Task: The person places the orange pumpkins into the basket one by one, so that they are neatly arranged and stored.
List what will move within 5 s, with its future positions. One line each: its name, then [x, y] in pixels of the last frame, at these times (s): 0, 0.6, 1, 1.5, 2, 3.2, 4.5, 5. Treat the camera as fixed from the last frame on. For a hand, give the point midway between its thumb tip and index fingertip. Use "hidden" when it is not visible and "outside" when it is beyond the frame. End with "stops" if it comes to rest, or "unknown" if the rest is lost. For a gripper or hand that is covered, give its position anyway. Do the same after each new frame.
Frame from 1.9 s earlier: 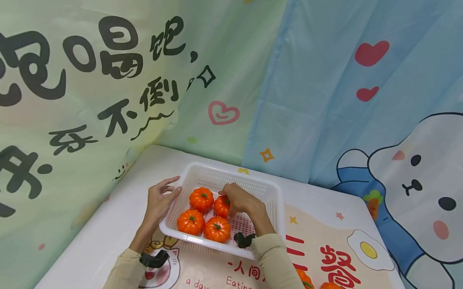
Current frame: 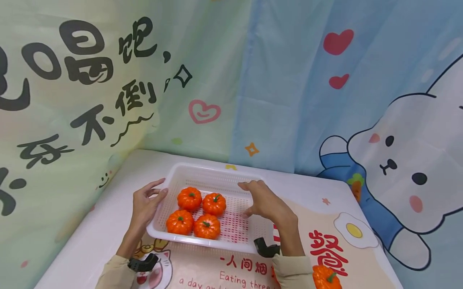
orange pumpkin: [288, 268] [288, 268] [288, 268] [288, 268] [288, 268] [289, 270] [291, 264] [295, 256]
right hand: [246, 198] [266, 204] [276, 211] [286, 225] [289, 239] [287, 267] [291, 262] [294, 254]

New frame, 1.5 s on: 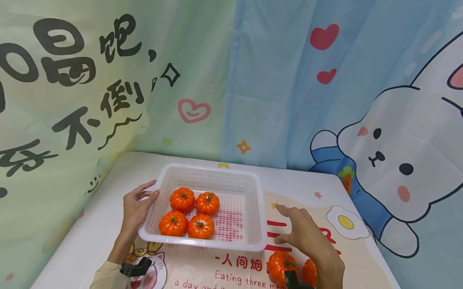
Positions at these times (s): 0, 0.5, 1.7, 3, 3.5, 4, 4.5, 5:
orange pumpkin: [282, 268] [282, 268] [283, 266] [284, 261] [288, 253] [287, 245] [283, 234] [277, 229]
right hand: [279, 221] [283, 235] [282, 262] [286, 258] [288, 249] [288, 241] [285, 232] [280, 225]

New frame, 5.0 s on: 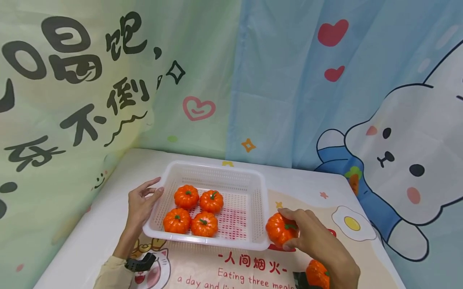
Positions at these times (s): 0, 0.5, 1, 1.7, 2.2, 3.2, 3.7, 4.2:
orange pumpkin: [281, 230] [275, 225] [264, 223] [252, 222] [246, 224] [237, 228] stops
right hand: [284, 225] [276, 222] [264, 221] [254, 219] [249, 222] [240, 225] stops

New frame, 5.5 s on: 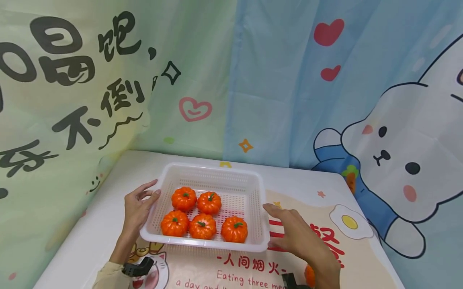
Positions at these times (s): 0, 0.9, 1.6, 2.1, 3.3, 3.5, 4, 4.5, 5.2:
orange pumpkin: [310, 275] [310, 275] [322, 275] [322, 275] [312, 258] [310, 251] [300, 232] [286, 217] [259, 204]
right hand: [268, 222] [311, 251] [320, 269] [321, 270] [311, 253] [309, 247] [299, 228] [287, 215] [261, 202]

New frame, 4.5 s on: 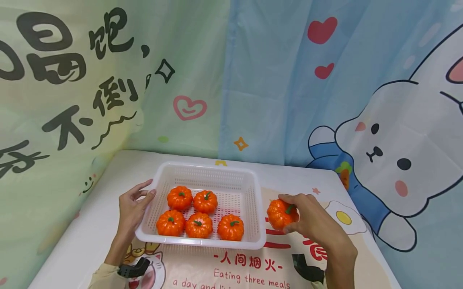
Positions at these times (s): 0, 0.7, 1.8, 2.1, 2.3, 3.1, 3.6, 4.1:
orange pumpkin: [282, 214] [255, 202] [238, 199] [235, 199] [234, 200] stops
right hand: [283, 212] [258, 200] [242, 197] [239, 196] [238, 197] [237, 200] [237, 199] [241, 193]

